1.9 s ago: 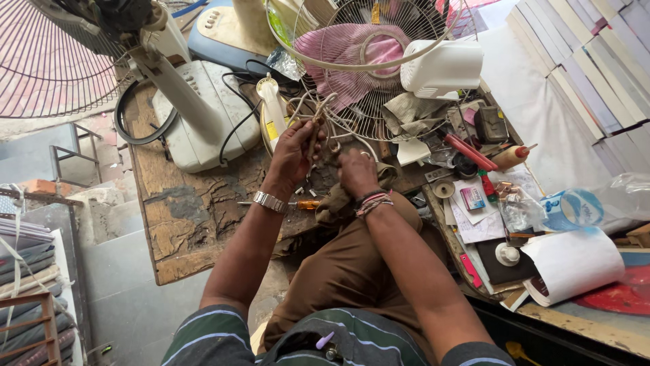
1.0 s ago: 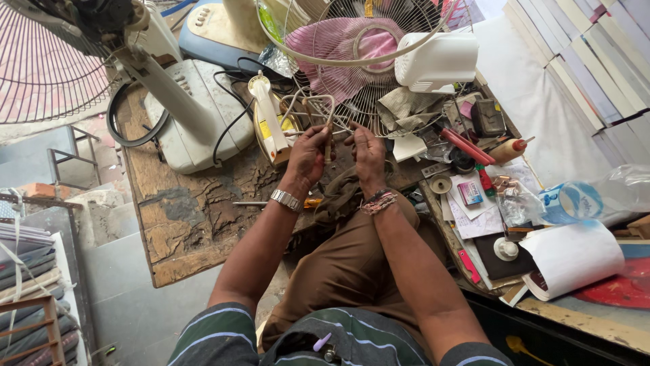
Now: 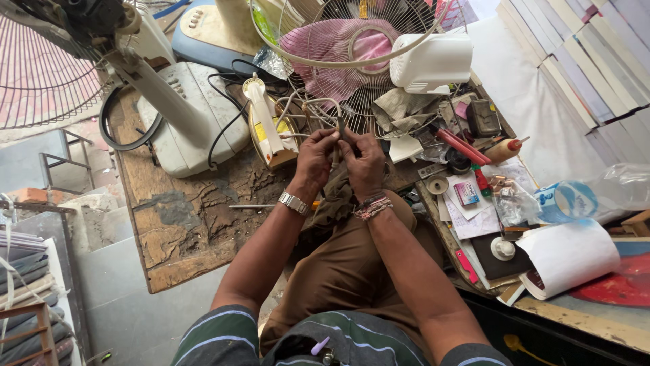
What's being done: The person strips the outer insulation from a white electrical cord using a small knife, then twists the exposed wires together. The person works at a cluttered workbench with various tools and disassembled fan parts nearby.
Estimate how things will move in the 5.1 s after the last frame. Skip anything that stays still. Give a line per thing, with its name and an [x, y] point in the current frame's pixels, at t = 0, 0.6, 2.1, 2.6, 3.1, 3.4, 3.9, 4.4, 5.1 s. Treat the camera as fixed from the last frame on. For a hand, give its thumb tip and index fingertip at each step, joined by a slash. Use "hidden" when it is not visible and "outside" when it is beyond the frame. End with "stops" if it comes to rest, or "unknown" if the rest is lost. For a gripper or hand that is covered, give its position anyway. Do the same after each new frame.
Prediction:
small green-handled knife: [342, 132] [341, 136] [344, 137] [340, 137] [339, 140] [344, 150] [351, 166] [347, 166] [342, 167]
left hand: [334, 133]/[335, 132] [334, 139]/[335, 138] [338, 141]/[341, 138] [331, 137]/[334, 135] [332, 135]/[334, 136] [320, 119]/[323, 118] [337, 137]/[341, 133] [339, 134]/[342, 135] [333, 127]/[335, 130]
right hand: [340, 143]/[347, 130] [339, 145]/[341, 131] [340, 150]/[345, 133] [339, 154]/[343, 134] [337, 154]/[341, 134] [338, 158]/[342, 152] [343, 144]/[342, 136] [340, 144]/[347, 146] [335, 148]/[337, 142]

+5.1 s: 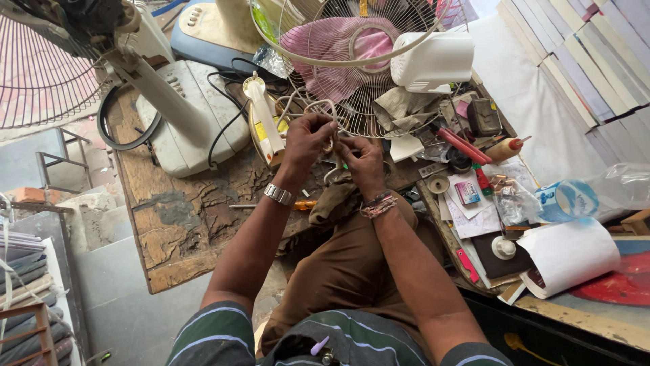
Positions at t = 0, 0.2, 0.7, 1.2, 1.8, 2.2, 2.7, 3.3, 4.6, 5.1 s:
white electrical cord: [320, 109] [323, 109] [328, 113] [337, 119] [335, 109] [338, 108] [352, 117] [343, 110] [343, 116] [335, 114]
cream cord sleeve: hidden hidden hidden hidden hidden hidden [357, 149] [345, 143] [342, 146] [333, 145]
left hand: [334, 123]/[336, 126] [338, 130]/[339, 133] [343, 132]/[337, 133] [356, 143]/[349, 144] [343, 138]/[338, 126] [344, 145]/[345, 146] [350, 150]/[358, 155] [343, 147]/[339, 151] [327, 136]/[339, 158] [326, 138]/[333, 152]
right hand: [336, 145]/[337, 139] [339, 143]/[337, 137] [346, 145]/[339, 140] [349, 141]/[348, 150] [358, 137]/[355, 138] [362, 134]/[353, 134] [357, 143]/[353, 141] [365, 131]/[356, 136] [368, 131]/[363, 135] [373, 130]/[367, 134]

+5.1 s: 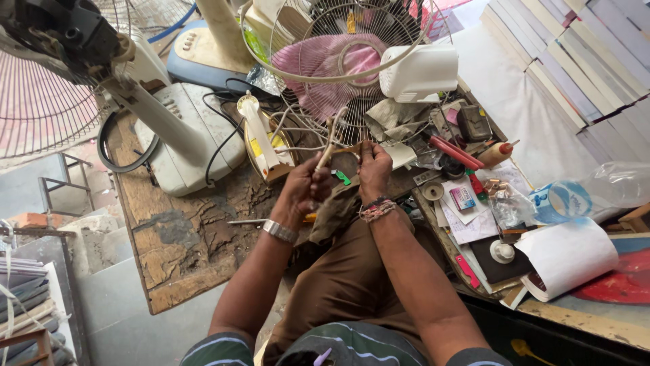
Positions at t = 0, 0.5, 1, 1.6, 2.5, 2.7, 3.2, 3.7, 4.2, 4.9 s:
white electrical cord: [325, 127] [309, 142] [317, 138] [328, 134] [342, 129] [324, 133] [318, 128] [330, 128] [329, 121] [325, 122]
cream cord sleeve: [325, 158] [312, 165] [329, 169] [334, 169] [341, 164] [329, 171] [327, 169] [333, 178] [324, 173] [327, 170]
brown tape strip: [346, 150] [360, 144] [259, 206] stops
left hand: [318, 151]/[325, 164] [314, 167]/[323, 169] [330, 173]/[336, 179] [337, 173]/[329, 178] [332, 173]/[336, 183] [325, 172]/[323, 184] [330, 172]/[328, 176] [334, 184]/[329, 190] [317, 176]/[325, 183] [322, 182]/[318, 174]
right hand: [365, 140]/[359, 144] [370, 142]/[373, 138] [263, 195]/[240, 189] [345, 153]/[334, 157] [359, 147]/[350, 148] [336, 161]/[333, 154] [333, 154]/[322, 158] [348, 148]/[340, 155] [335, 154]/[330, 150] [336, 154]/[335, 152]

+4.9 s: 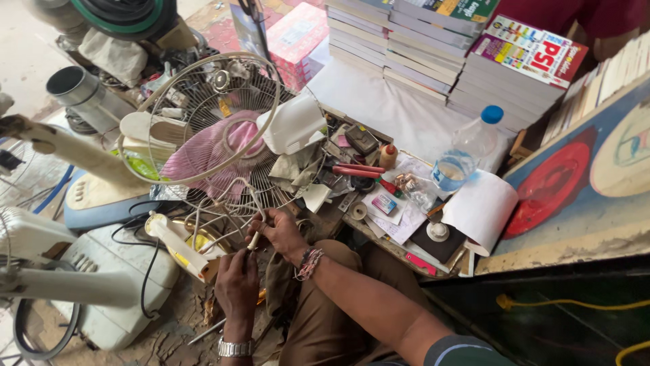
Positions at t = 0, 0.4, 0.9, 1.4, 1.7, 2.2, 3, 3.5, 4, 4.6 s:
white electrical cord: [234, 199] [243, 195] [230, 209] [249, 204] [226, 207] [230, 208] [210, 213] [216, 213] stops
cream cord sleeve: [254, 241] [260, 236] [255, 253] [251, 269] [248, 279] [249, 288] [228, 269] [235, 231] [245, 235] [270, 196]
left hand: [253, 255]/[246, 249] [256, 249]/[261, 251] [261, 244]/[268, 252] [293, 281]/[289, 283] [248, 283]/[258, 291] [252, 288]/[254, 289] [220, 266]/[221, 258] [221, 232]/[225, 224] [231, 228]/[242, 231] [259, 242]/[242, 246]
right hand: [255, 222]/[255, 221] [265, 210]/[261, 217] [259, 219]/[252, 232] [280, 206]/[279, 214] [257, 216]/[253, 219] [257, 217]/[261, 214] [245, 223]/[242, 207] [242, 244]/[239, 228] [242, 246]/[239, 233] [279, 188]/[282, 193]

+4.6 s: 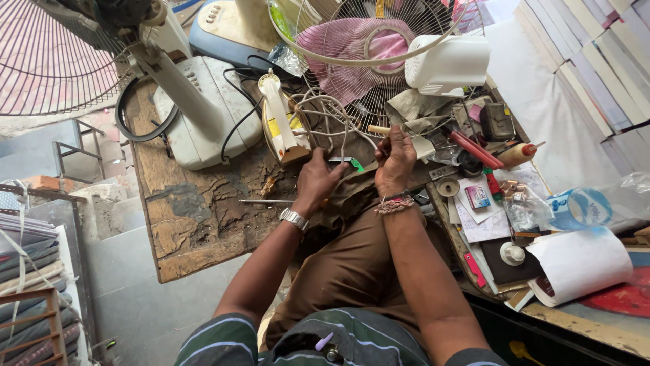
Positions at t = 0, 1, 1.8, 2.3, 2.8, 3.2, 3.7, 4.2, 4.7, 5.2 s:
white electrical cord: [327, 117] [330, 117] outside [227, 63] stops
small green-handled knife: [351, 163] [351, 163] [351, 163] [351, 163] [351, 163] [341, 157] [359, 148] [367, 148] hidden hidden
cream cord sleeve: [380, 130] [374, 135] [366, 135] [356, 135] [345, 142] [336, 148] stops
left hand: [344, 166]/[325, 160] [310, 100]/[306, 104] outside [285, 84]/[266, 50] [276, 89]/[267, 66] [277, 91]/[269, 68] [274, 93]/[268, 70] [276, 91]/[270, 67] [275, 91]/[269, 67] [286, 90]/[267, 62]
right hand: [397, 128]/[394, 134] [391, 130]/[390, 137] [383, 128]/[384, 135] [371, 130]/[371, 130] [330, 147]/[324, 140] [343, 148]/[342, 141] [362, 154]/[364, 145] [370, 149]/[373, 136] [383, 149]/[385, 144] [365, 146]/[364, 139]

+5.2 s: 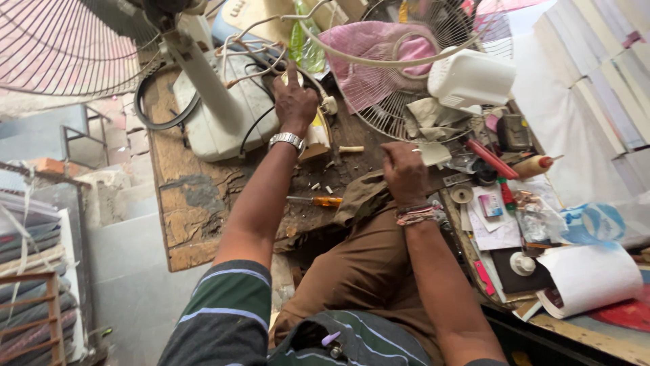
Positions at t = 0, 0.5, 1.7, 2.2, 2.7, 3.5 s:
olive-brown rag: [362, 195] [362, 195] [362, 195] [377, 202] [382, 197] [282, 266]
left hand: [306, 94]/[290, 65] [318, 88]/[295, 69] [318, 89]/[306, 64] [358, 220]/[363, 200] [363, 218]/[368, 207] [263, 240]/[256, 237]
right hand: [383, 154]/[384, 147] [379, 162]/[379, 154] [364, 207]/[369, 195] [396, 234]/[398, 224] [407, 292]/[410, 283] [420, 316]/[419, 309]

